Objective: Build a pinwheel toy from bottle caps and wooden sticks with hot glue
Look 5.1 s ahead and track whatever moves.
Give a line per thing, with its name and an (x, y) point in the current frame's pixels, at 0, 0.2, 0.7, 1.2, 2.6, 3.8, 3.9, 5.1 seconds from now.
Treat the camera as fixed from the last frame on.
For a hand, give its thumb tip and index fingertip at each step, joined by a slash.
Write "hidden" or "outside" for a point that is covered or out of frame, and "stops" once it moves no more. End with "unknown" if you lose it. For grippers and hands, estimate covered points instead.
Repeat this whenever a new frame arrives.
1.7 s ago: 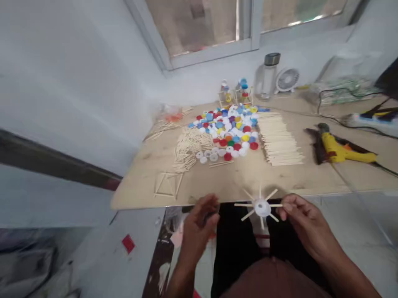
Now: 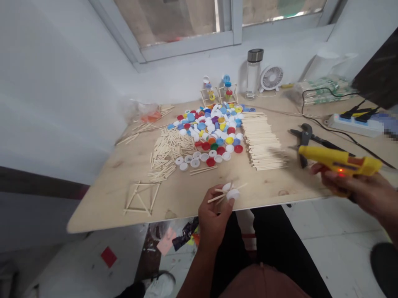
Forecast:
yellow hot glue gun: (339, 162) (300, 187) (284, 194) (280, 195) (277, 196) (277, 197) (276, 198) (316, 146)
right hand: (322, 169)/(316, 168) (292, 201)/(283, 193) (278, 205)/(276, 202) (275, 204)/(273, 202) (272, 204)/(268, 199) (272, 204)/(270, 202) (272, 204)/(270, 201) (316, 157)/(317, 148)

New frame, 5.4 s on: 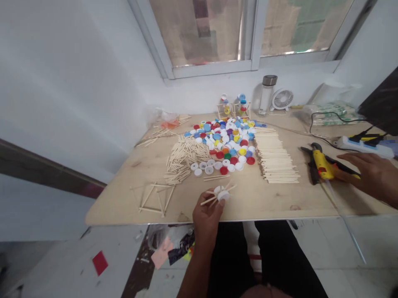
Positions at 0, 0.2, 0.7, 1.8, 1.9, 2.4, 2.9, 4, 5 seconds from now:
bottle-cap hub with wooden spokes: (221, 194) (216, 191) (216, 194) (222, 194) (221, 194) (222, 194) (222, 196) (232, 200) (217, 195)
white bottle cap: (239, 166) (239, 166) (239, 166) (237, 185) (237, 185) (236, 188) (237, 191) (247, 213) (232, 202)
left hand: (225, 199)/(218, 196) (219, 197)/(212, 193) (217, 200)/(211, 192) (222, 200)/(217, 192) (222, 200)/(217, 192) (222, 202)/(217, 194) (222, 202)/(217, 194) (228, 209)/(227, 193) (217, 200)/(215, 195)
right hand: (334, 170)/(334, 158) (299, 176)/(294, 169) (241, 169)/(243, 165) (239, 189)/(233, 181) (238, 189)/(233, 182) (237, 192)/(232, 186) (238, 194)/(233, 187) (235, 204)/(234, 198) (230, 173)/(231, 168)

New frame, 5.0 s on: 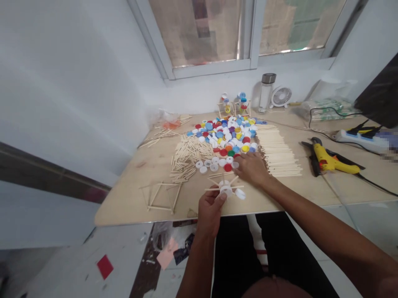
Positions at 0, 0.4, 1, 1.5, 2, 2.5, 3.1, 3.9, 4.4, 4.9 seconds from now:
bottle-cap hub with wooden spokes: (225, 189) (225, 188) (227, 186) (232, 186) (233, 186) (234, 188) (233, 189) stops
yellow hot glue gun: (328, 161) (328, 161) (328, 161) (326, 158) (327, 159) (318, 195) (283, 201) (281, 199) (281, 199) (310, 169)
red bottle cap: (237, 157) (237, 157) (250, 177) stops
left hand: (226, 194)/(223, 190) (226, 193)/(223, 190) (228, 192)/(225, 187) (233, 191)/(230, 187) (235, 191)/(230, 186) (236, 194)/(231, 187) (238, 197)/(231, 188) (237, 197)/(231, 187) (236, 195)/(230, 188) (235, 194)/(229, 190)
right hand: (235, 168)/(236, 164) (239, 159)/(239, 156) (250, 178)/(252, 175) (323, 169)/(318, 161) (333, 166)/(331, 157) (301, 207)/(291, 205) (276, 206)/(278, 209) (275, 205)/(277, 206) (276, 204)/(277, 205) unknown

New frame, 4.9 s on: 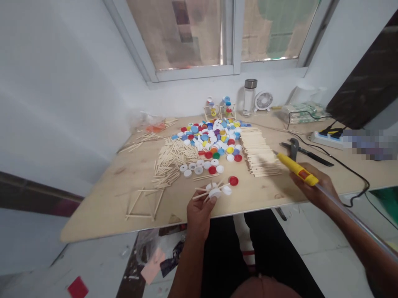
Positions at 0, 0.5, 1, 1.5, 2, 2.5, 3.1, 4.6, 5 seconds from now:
yellow hot glue gun: (285, 169) (302, 151) (302, 153) stops
white bottle cap: (226, 190) (226, 190) (223, 189) (221, 189) (223, 189) (225, 191) (226, 193) (218, 204) (216, 203)
red bottle cap: (233, 180) (233, 180) (233, 180) (233, 181) (235, 173) (228, 181) (228, 184) (226, 194) (223, 194)
left hand: (216, 196)/(211, 192) (216, 196)/(211, 191) (211, 196)/(208, 190) (208, 196)/(206, 189) (213, 196)/(209, 187) (216, 197)/(212, 191) (217, 198)/(214, 190) (212, 197)/(211, 193) (205, 197)/(206, 191)

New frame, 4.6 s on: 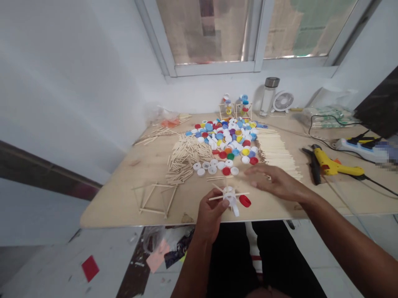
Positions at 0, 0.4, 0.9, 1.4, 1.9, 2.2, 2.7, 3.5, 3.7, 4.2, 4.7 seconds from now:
green bottle cap: (231, 156) (231, 156) (231, 157) (236, 155) hidden hidden hidden hidden (247, 174) stops
orange bottle cap: (228, 151) (228, 151) (228, 151) (228, 151) (227, 154) hidden hidden (235, 169) stops
yellow bottle cap: (246, 152) (246, 152) (246, 152) (246, 152) (246, 152) (246, 152) (246, 152) (246, 152) (246, 152) (245, 151) (256, 180)
left hand: (230, 201)/(227, 196) (222, 201)/(222, 194) stops
right hand: (249, 184)/(244, 176) (236, 160)/(232, 157) (233, 158)/(229, 155) (237, 157)/(233, 155) (231, 154)/(230, 155) (231, 156)/(229, 157) (237, 162)/(236, 165) (241, 171)/(239, 173) (250, 168)/(248, 169) (244, 152)/(247, 151) (253, 182)/(253, 178)

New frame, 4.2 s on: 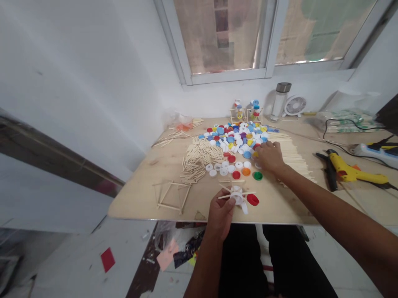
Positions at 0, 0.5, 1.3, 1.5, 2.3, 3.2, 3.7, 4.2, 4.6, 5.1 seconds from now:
bottle-cap hub with wooden spokes: (236, 195) (235, 194) (251, 199) (252, 199) (244, 195) stops
yellow hot glue gun: (346, 171) (346, 171) (346, 171) (346, 171) (343, 169) (327, 203) (296, 212) stops
white bottle cap: (244, 208) (244, 205) (255, 215) (255, 213) (251, 207) (251, 203) (251, 202) hidden hidden hidden
red bottle cap: (252, 199) (251, 197) (264, 204) (264, 204) (260, 202) (259, 195) stops
yellow bottle cap: (256, 154) (267, 182) (265, 185) stops
left hand: (235, 199)/(234, 195) (233, 197)/(232, 193) (253, 204)/(249, 197) (252, 206)/(248, 195) (245, 199)/(241, 193) (249, 200)/(242, 193) (250, 201)/(243, 196) (251, 202)/(243, 190) stops
right hand: (254, 155)/(257, 154) (264, 184)/(264, 180) (256, 206)/(253, 197) (255, 203)/(255, 198) (358, 178)/(356, 168) (311, 210)/(305, 206) (290, 219)/(290, 218) (287, 217)/(294, 223) (287, 216)/(290, 220) (290, 216)/(292, 219)

